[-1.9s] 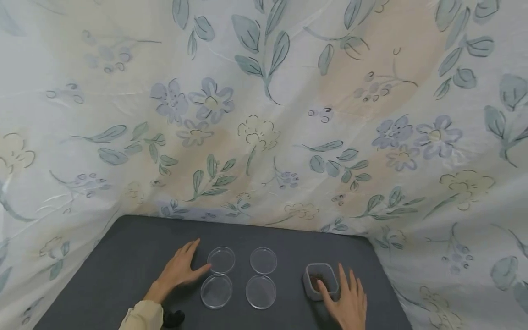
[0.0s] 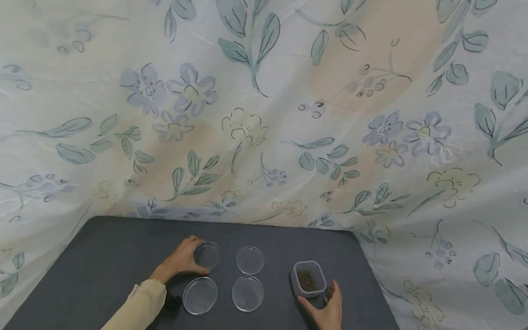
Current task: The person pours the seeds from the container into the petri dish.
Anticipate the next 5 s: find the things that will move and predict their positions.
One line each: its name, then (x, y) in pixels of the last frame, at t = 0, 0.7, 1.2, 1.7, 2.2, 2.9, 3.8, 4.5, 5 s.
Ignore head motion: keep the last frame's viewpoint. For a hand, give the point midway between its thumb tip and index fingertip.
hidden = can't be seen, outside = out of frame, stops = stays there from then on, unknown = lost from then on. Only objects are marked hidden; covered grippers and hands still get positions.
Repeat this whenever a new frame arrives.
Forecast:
square clear plastic seed container: (309, 280) (308, 279) (307, 277) (299, 263) (265, 250) (234, 250) (224, 249) (220, 250) (218, 253)
right hand: (320, 291) (310, 288) (312, 288) (306, 273) (277, 257) (245, 254) (236, 251) (233, 251) (230, 251)

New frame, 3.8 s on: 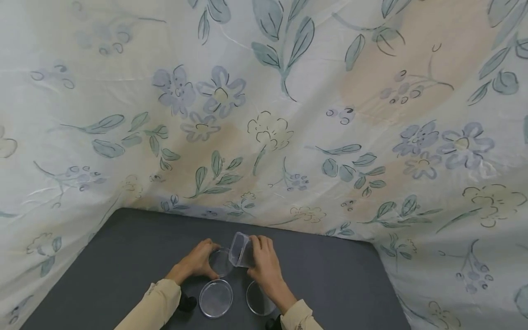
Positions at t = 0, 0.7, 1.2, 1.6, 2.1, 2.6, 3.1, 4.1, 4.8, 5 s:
square clear plastic seed container: (243, 251) (239, 252) (237, 254) (236, 254) (235, 255) stops
right hand: (253, 253) (250, 253) (247, 253) (246, 252) (243, 253) stops

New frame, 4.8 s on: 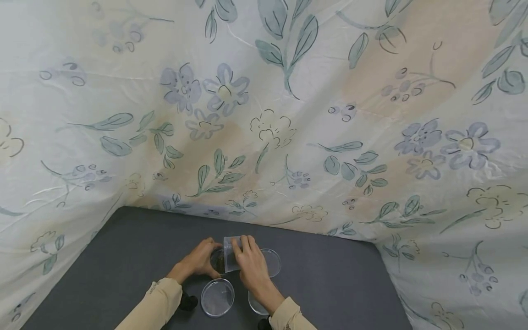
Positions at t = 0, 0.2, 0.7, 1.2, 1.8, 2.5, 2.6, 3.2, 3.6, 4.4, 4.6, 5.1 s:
square clear plastic seed container: (234, 254) (234, 254) (234, 253) (234, 254) (232, 255) (241, 249) (246, 249) (312, 261) (326, 271) stops
right hand: (242, 251) (243, 250) (242, 250) (242, 251) (242, 254) (250, 255) (253, 255) (313, 269) (329, 281) (313, 280) (291, 266) (269, 257)

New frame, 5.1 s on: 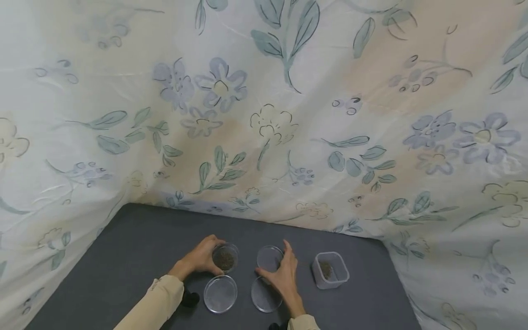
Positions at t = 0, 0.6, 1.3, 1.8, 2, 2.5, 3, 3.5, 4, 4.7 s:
clear round petri dish lid: (270, 259) (270, 253) (259, 249) (239, 250) (232, 251) (225, 255) (217, 254) stops
right hand: (273, 255) (273, 251) (261, 247) (242, 245) (237, 247) (227, 252) (216, 254) (216, 255) (213, 256) (213, 259)

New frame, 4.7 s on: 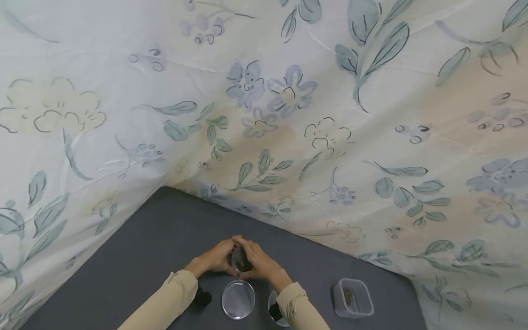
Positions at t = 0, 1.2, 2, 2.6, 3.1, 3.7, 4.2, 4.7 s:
square clear plastic seed container: (352, 299) (352, 299) (352, 299) (353, 296) (352, 298) (352, 299) (341, 297) (309, 293)
left hand: (242, 259) (234, 287) (243, 305) (241, 307) (240, 308) (241, 307) stops
right hand: (238, 260) (388, 290) outside (356, 308) (356, 307) (356, 308) (346, 307) (316, 303)

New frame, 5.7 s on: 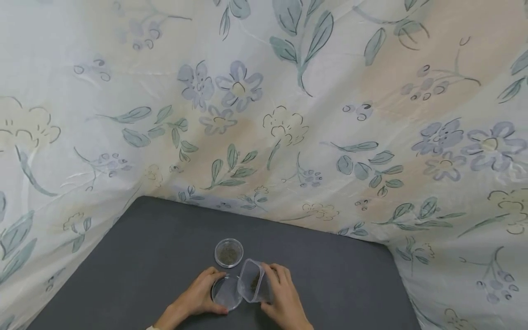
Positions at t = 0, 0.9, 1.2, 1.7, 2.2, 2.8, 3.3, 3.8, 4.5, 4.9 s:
square clear plastic seed container: (256, 281) (249, 283) (248, 284) (246, 283) (245, 284) (243, 285) stops
right hand: (265, 284) (259, 285) (259, 283) (256, 281) (253, 280) (246, 283) (243, 283) stops

